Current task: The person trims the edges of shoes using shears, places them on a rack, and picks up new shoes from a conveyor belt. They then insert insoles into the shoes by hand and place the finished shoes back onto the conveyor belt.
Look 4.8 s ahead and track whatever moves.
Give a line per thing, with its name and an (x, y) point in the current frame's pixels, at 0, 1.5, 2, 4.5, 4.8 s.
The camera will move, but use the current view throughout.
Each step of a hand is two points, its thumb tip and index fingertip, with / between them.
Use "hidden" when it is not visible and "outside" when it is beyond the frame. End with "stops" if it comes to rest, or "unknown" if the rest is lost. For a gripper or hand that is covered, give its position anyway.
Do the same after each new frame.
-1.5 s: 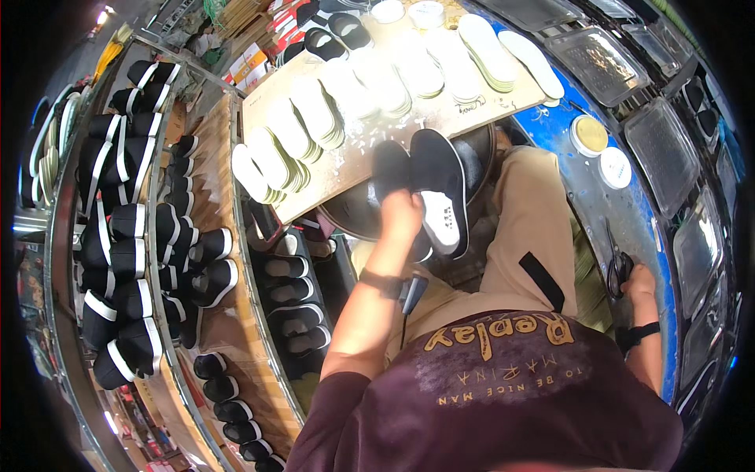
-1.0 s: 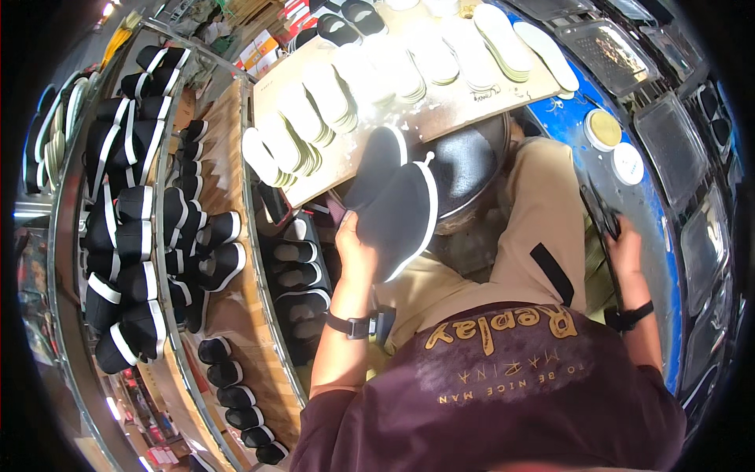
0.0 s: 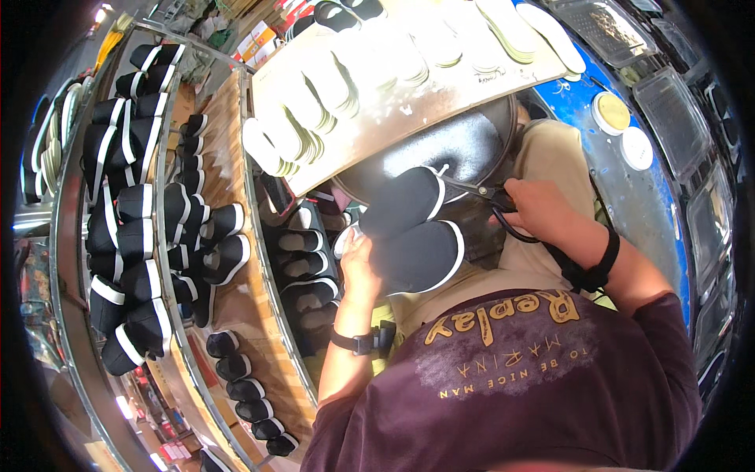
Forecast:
black-handled metal shears: (486, 194) (531, 174) (553, 168) (706, 365) (699, 370)
pair of black slip-on shoes: (410, 230) (427, 163) (380, 204) hidden hidden
left hand: (384, 249)/(385, 232) (451, 202)/(441, 187) (419, 266)/(394, 255) (412, 189)/(407, 191) (391, 193)/(390, 193)
right hand: (492, 223)/(514, 199) (531, 194)/(547, 178) (548, 181)/(556, 162) (703, 370)/(706, 367) (696, 374)/(700, 374)

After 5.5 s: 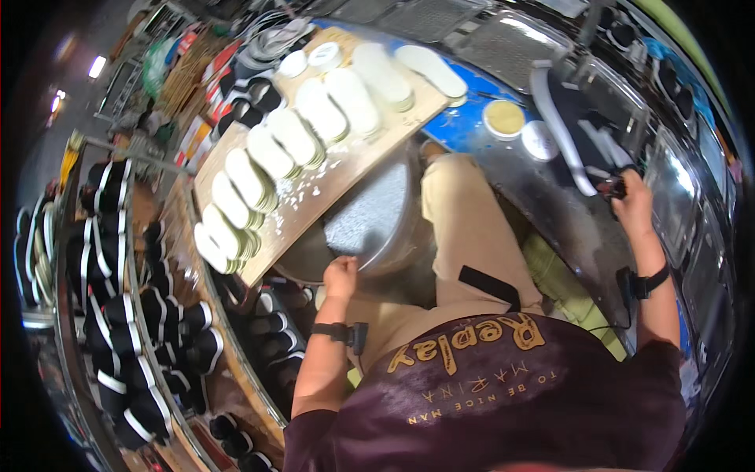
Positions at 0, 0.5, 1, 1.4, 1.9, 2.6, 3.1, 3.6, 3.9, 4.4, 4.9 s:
black-handled metal shears: (612, 188) (378, 275) (395, 242) (392, 241) (398, 248) (397, 252) (397, 274) (402, 274) (393, 280) (395, 276) (392, 246)
pair of black slip-on shoes: (578, 132) (351, 219) (350, 223) (316, 272) (314, 287) (300, 293) (292, 289) (294, 288) (294, 284) (299, 282) (325, 300)
left hand: (355, 257)/(353, 261) (349, 273)/(345, 266) (353, 228)/(352, 240) (314, 283)/(319, 276) (308, 308)/(303, 299) (308, 307)/(309, 296) (319, 314)/(325, 302) (303, 283)/(313, 273) (308, 282)/(318, 273) (306, 286)/(310, 275) (319, 315)/(320, 304)
right hand: (615, 192)/(622, 183) (395, 268)/(388, 259) (415, 253)/(408, 231) (404, 264)/(405, 229) (408, 273)/(427, 247) (409, 276)/(427, 254) (406, 296)/(419, 268) (413, 297)/(426, 270) (406, 304)/(417, 273) (408, 298)/(421, 267) (401, 271)/(412, 241)

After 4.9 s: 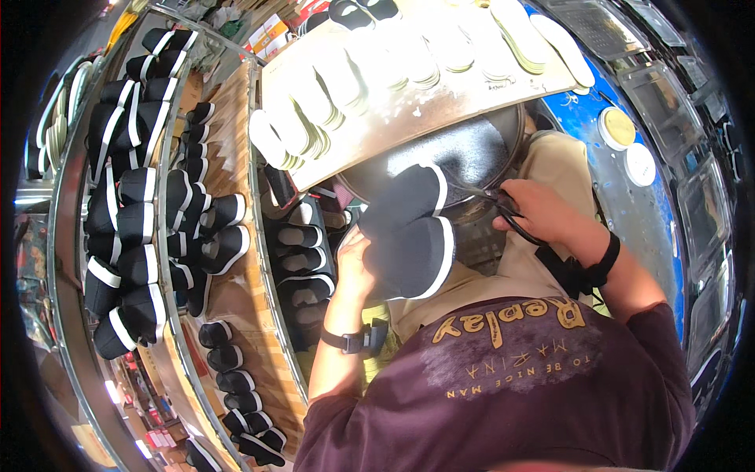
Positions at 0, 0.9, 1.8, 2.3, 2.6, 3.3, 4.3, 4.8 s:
black-handled metal shears: (492, 197) (543, 166) (550, 162) (551, 167) (563, 171) (706, 356) (621, 206) (472, 229)
pair of black slip-on shoes: (408, 230) (425, 163) (215, 355) (230, 380) hidden hidden hidden hidden
pair of black slip-on shoes: hidden hidden hidden hidden hidden (708, 345) (593, 143) (454, 166)
left hand: (386, 244)/(392, 233) (439, 205)/(436, 186) (222, 359)/(212, 367) (247, 288)/(235, 281) (384, 208)/(384, 192) (421, 224)/(427, 196) (438, 210)/(441, 204) (420, 193)/(419, 194)
right hand: (496, 227)/(512, 200) (537, 182)/(554, 171) (552, 174)/(560, 160) (553, 179)/(558, 161) (569, 185)/(573, 172) (703, 363)/(705, 359) (626, 203)/(633, 189) (486, 229)/(488, 219)

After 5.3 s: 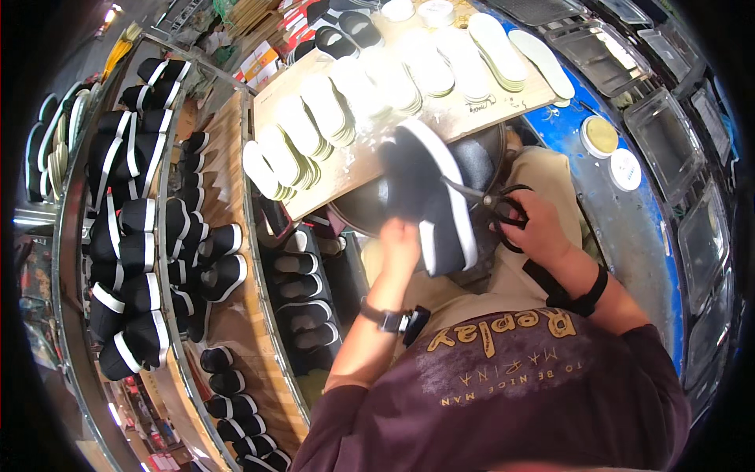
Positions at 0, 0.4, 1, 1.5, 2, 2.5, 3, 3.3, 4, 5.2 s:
black-handled metal shears: (491, 202) (440, 210) (461, 203) (497, 191) (626, 249) hidden hidden hidden hidden hidden
pair of black slip-on shoes: (427, 195) (393, 236) (394, 242) (374, 247) (386, 213) (413, 195) stops
white insole with green underside: hidden hidden hidden hidden hidden (260, 165) (260, 165) (260, 165) (273, 225) (393, 215)
white insole with green underside: hidden hidden hidden hidden hidden (280, 153) (280, 153) (284, 151) (375, 139) (450, 218)
left hand: (415, 211)/(415, 217) (392, 237)/(405, 240) (394, 233)/(408, 230) (373, 240)/(395, 235) (375, 213)/(391, 212) (323, 207)/(320, 198) (291, 195)/(278, 183) (285, 188)/(281, 185) (243, 272)/(245, 262) (408, 252)/(403, 252)
right hand: (497, 230)/(504, 204) (445, 244)/(463, 215) (459, 230)/(480, 212) (500, 208)/(515, 197) (628, 255)/(635, 244) (486, 149)/(485, 139) (304, 180)/(303, 172) (304, 185)/(307, 175) (430, 106)/(423, 104) (479, 265)/(475, 255)

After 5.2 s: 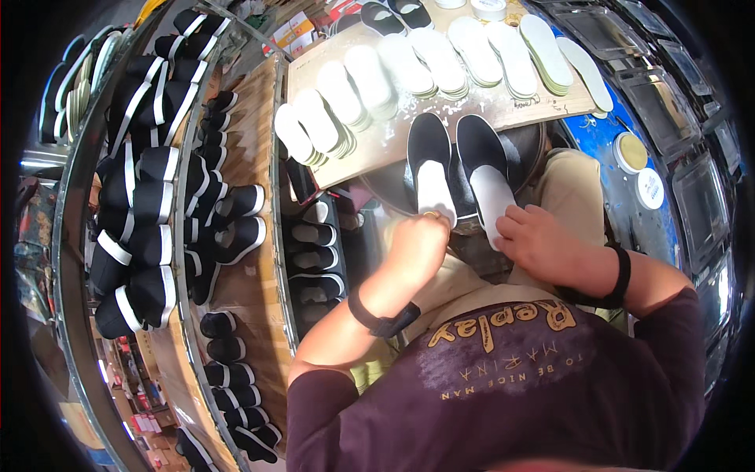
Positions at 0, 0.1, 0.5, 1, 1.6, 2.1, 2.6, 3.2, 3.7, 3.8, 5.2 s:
pair of black slip-on shoes: (458, 169) (458, 169) (458, 168) (455, 159) (456, 159) (454, 159) (463, 168) (478, 219) (151, 436) (143, 427) hidden
white insole with green underside: (434, 194) (436, 192) (434, 189) (426, 176) (433, 171) (430, 168) (445, 180) hidden hidden hidden hidden
white insole with green underside: (493, 203) (492, 196) (489, 183) (489, 178) (490, 179) (485, 175) (489, 184) (485, 190) hidden hidden hidden
left hand: (443, 232)/(439, 232) (444, 231)/(439, 230) (438, 227)/(434, 226) (423, 208)/(424, 205) (438, 198)/(436, 195) (455, 197)/(442, 199) (465, 217)/(458, 191) (505, 243)/(478, 228) (185, 439)/(180, 458) (170, 431)/(167, 447) (439, 227)/(443, 210)
right hand: (514, 254)/(511, 244) (510, 240)/(509, 232) (500, 213)/(507, 214) (459, 224)/(446, 206) (453, 213)/(454, 210) (475, 220)/(473, 203) (497, 224)/(496, 222) (547, 190)/(544, 185) (503, 197)/(500, 194) (499, 199)/(496, 196) (700, 316)/(707, 308)

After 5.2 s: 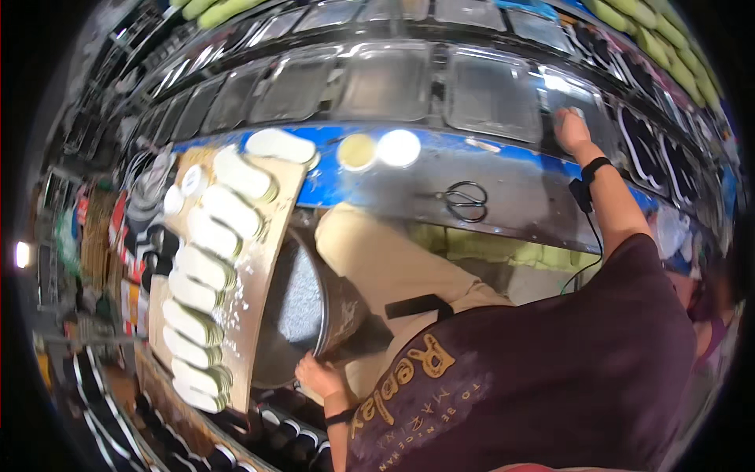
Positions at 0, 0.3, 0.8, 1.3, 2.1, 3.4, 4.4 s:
black-handled metal shears: (460, 199) (460, 199) (460, 199) (460, 199) (460, 199) (342, 281) (326, 332)
pair of black slip-on shoes: (643, 147) (643, 147) (643, 147) (640, 143) (275, 308) (277, 383) (307, 396)
left hand: (326, 360)/(313, 350) (318, 365)/(307, 358) (306, 365)/(295, 362) (309, 357)/(296, 353) (316, 367)/(317, 365) (283, 392)/(283, 386) (312, 412)/(305, 405)
right hand: (556, 129)/(554, 116) (619, 158)/(622, 147) (648, 173)/(650, 169) (618, 150)/(626, 153) (339, 305)/(328, 287) (368, 286)/(355, 263) (351, 341)/(352, 310)

